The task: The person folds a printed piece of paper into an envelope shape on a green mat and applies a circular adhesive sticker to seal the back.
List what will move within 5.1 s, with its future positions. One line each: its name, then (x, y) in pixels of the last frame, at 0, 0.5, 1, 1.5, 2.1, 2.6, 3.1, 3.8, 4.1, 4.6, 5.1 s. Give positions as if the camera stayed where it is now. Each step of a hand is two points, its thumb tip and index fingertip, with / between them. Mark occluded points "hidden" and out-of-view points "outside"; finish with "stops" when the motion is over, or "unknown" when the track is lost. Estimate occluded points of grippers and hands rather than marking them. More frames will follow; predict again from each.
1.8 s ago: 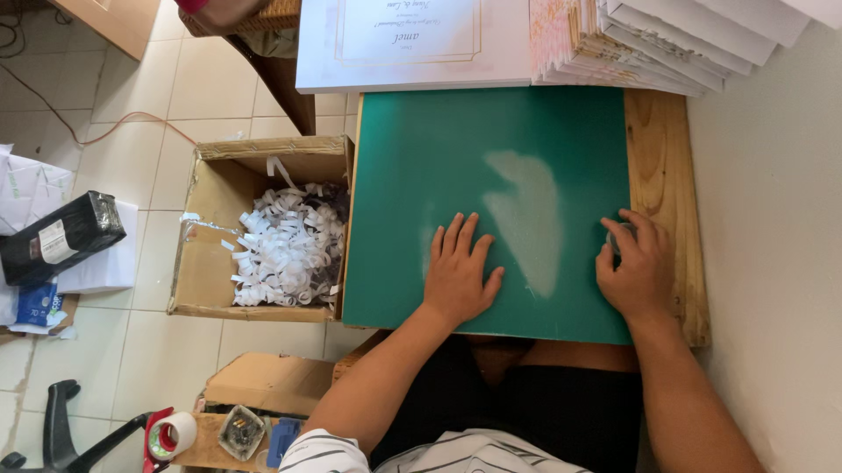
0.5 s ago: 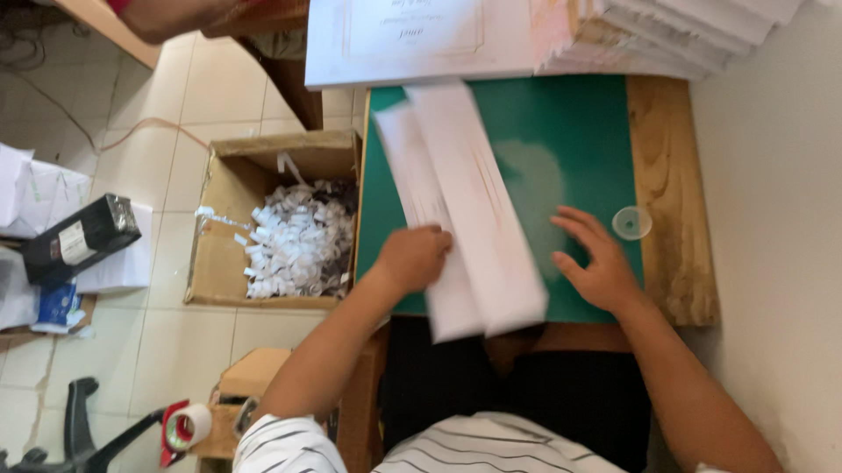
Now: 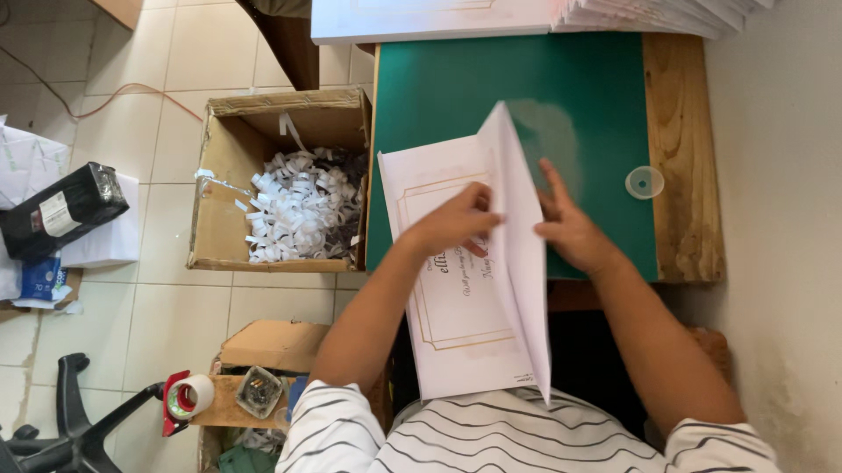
white printed paper bag with gold frame reading 'ellis': (471, 263) (487, 275) (494, 265) (492, 242) (494, 247) (498, 251) (494, 270) (522, 252) (521, 269) (520, 256) (521, 249)
left hand: (502, 218)/(497, 202) (500, 206)/(487, 160) (486, 194)/(510, 147) (495, 199)/(506, 145) (507, 178)/(504, 148) (497, 193)/(497, 167) (468, 250)/(463, 216) (499, 340)/(494, 313) (493, 384)/(498, 357) (467, 204)/(490, 156) (472, 205)/(487, 160)
right hand: (535, 231)/(540, 165) (539, 215)/(531, 181) (501, 218)/(510, 217) (536, 184)/(515, 163) (519, 191)/(518, 141) (527, 189)/(519, 150) (578, 278)/(593, 234) (444, 205)/(464, 192) (473, 201)/(480, 183) (497, 231)/(489, 221) (523, 198)/(499, 179)

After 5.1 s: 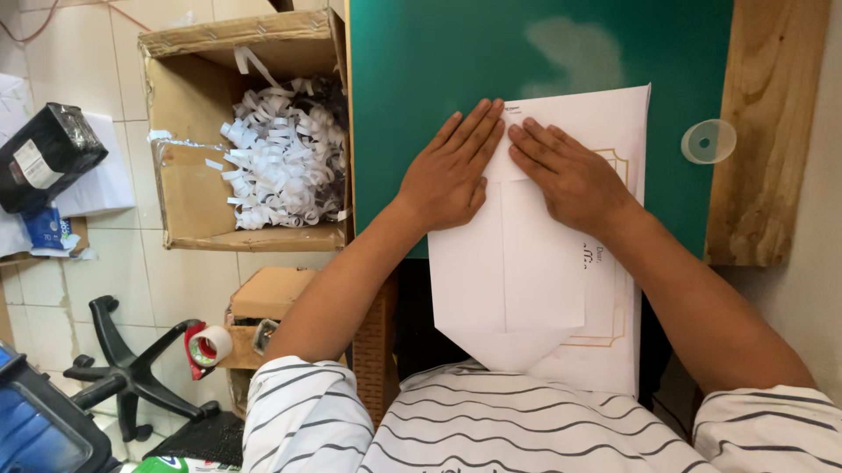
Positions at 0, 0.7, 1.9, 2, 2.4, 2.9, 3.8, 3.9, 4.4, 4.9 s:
white printed paper bag with gold frame reading 'ellis': (539, 242) (540, 238) (510, 172) (516, 173) (523, 173) (509, 172) (529, 115) (529, 114) (529, 113) (524, 124)
left hand: (479, 180)/(500, 118) (515, 131)/(512, 93) (481, 191)/(403, 137) (485, 190)/(406, 137) (486, 190)/(408, 139) (472, 184)/(384, 148) (451, 196)/(419, 208) (451, 191)/(419, 204) (448, 190)/(420, 199) (515, 205)/(443, 172)
right hand: (547, 171)/(516, 146) (532, 191)/(521, 132) (646, 131)/(633, 120) (517, 98)/(517, 75) (513, 88)/(508, 49) (666, 225)/(712, 197) (601, 186)/(628, 200) (601, 187)/(627, 202) (596, 184)/(622, 200) (548, 200)/(597, 174)

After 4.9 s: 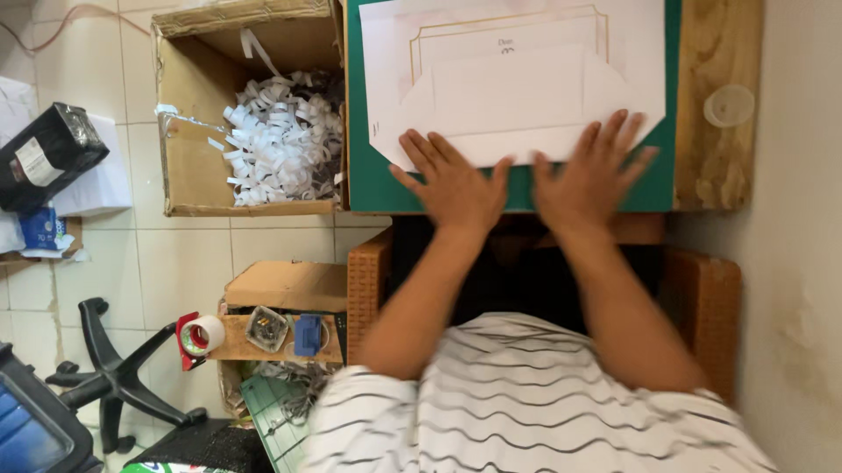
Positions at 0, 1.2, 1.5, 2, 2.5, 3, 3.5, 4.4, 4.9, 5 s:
white printed paper bag with gold frame reading 'ellis': (513, 81) (522, 174) (513, 168) (516, 161) (518, 170) (526, 189) (546, 200) (541, 79) (560, 87) (559, 95)
small round clear plastic lid: (729, 106) (729, 106) (729, 106) (729, 106) (729, 106) (729, 106) hidden hidden hidden (557, 215)
left hand: (508, 159)/(440, 130) (431, 162)/(436, 133) (435, 148)/(419, 152) (435, 144)/(407, 155) (435, 151)/(434, 131) (464, 172)/(371, 141) (459, 170)/(429, 115) (507, 149)/(485, 75) (513, 150)/(493, 75) (519, 149)/(499, 70)
right hand: (538, 154)/(582, 129) (615, 161)/(600, 150) (581, 145)/(602, 145) (582, 137)/(608, 150) (583, 136)/(585, 123) (573, 158)/(641, 117) (718, 152)/(746, 112) (506, 62)/(493, 39) (555, 219)/(548, 184) (550, 240)/(542, 208)

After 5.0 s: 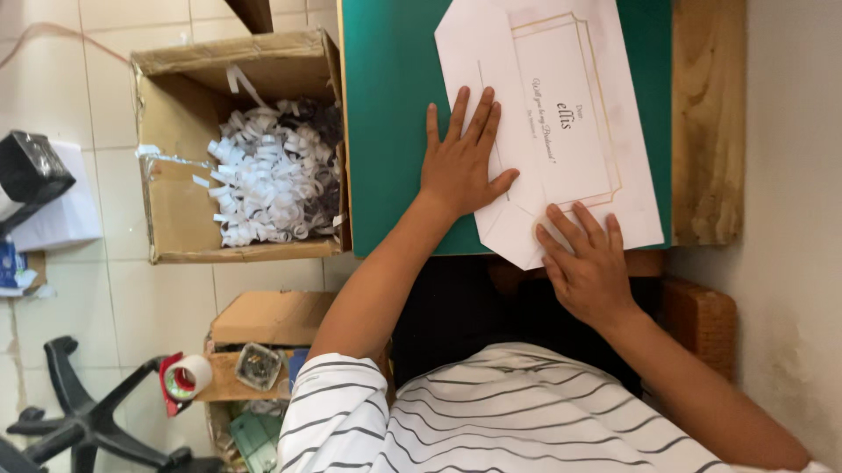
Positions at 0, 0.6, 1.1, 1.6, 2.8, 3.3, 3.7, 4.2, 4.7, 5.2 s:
white printed paper bag with gold frame reading 'ellis': (550, 126) (555, 110) (557, 123) (513, 226) (475, 236) (452, 233) (445, 230) (448, 223) (444, 231) (499, 133)
small round clear plastic lid: (553, 236) (433, 25) (530, 204) (733, 76) (733, 76) (708, 106) (647, 149) (575, 201) (560, 220) (684, 170)
left hand: (513, 175)/(493, 102) (503, 252)/(427, 178) (510, 61)/(445, 31) (481, 147)/(473, 86) (478, 126)/(476, 94) (484, 129)/(485, 84) (483, 123)/(471, 61) (474, 121)/(486, 82) (480, 137)/(508, 108) (415, 215)/(405, 210)
right hand: (546, 260)/(538, 230) (436, 56)/(426, 29) (531, 219)/(524, 191) (476, 129)/(506, 40) (578, 233)/(582, 178) (703, 131)/(697, 110) (545, 188)/(539, 177) (574, 214)/(561, 199) (548, 242)/(540, 233) (669, 186)/(673, 169)

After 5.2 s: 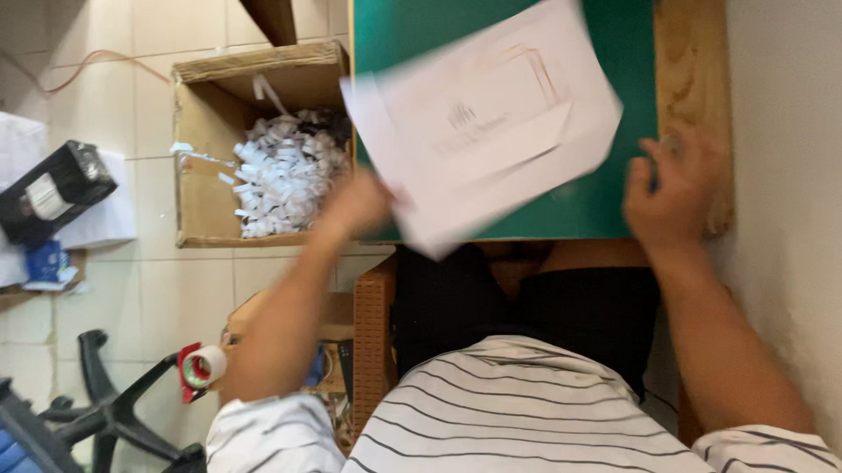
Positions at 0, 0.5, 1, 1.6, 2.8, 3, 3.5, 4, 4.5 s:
white printed paper bag with gold frame reading 'ellis': (484, 124) (500, 189) (523, 186) (535, 182) (438, 109) stops
small round clear plastic lid: (666, 152) (676, 128) (676, 128) (676, 128) (676, 128) (639, 98) (551, 24) (533, 8) (548, 174)
left hand: (407, 201)/(398, 199) (510, 102)/(475, 36) (485, 126)/(502, 80) (517, 136)/(514, 76) (513, 128)/(502, 93) (521, 139)/(506, 87) (506, 138)/(503, 91) (506, 140)/(510, 92) (515, 163)/(544, 150)
right hand: (650, 167)/(653, 151) (521, 154)/(522, 110) (514, 124)/(524, 62) (514, 118)/(527, 43) (619, 161)/(627, 136) (640, 125)/(641, 110) (534, 38)/(533, 35) (520, 18)/(517, 14) (554, 190)/(542, 177)

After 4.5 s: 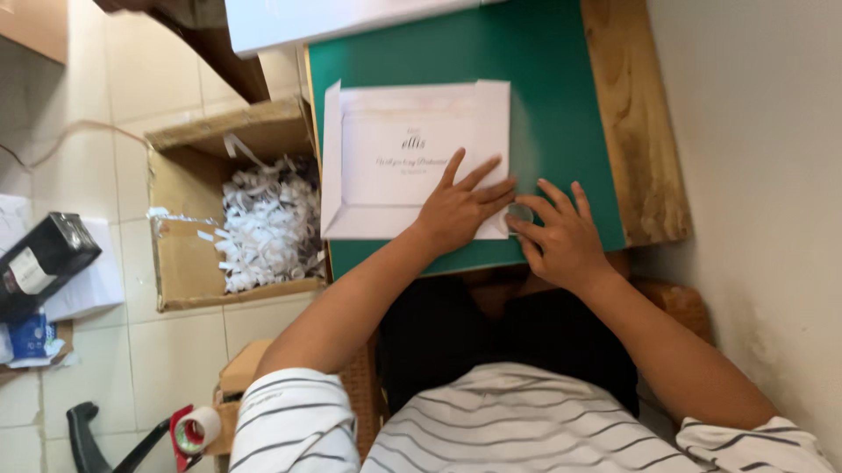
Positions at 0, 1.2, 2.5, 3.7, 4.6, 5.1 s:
small round clear plastic lid: (520, 215) (587, 139) (599, 141) stops
left hand: (488, 208)/(513, 195) outside (438, 186)/(441, 185) (443, 188)/(445, 186) stops
right hand: (526, 231)/(514, 220) (583, 156)/(584, 141) (593, 156)/(594, 139) stops

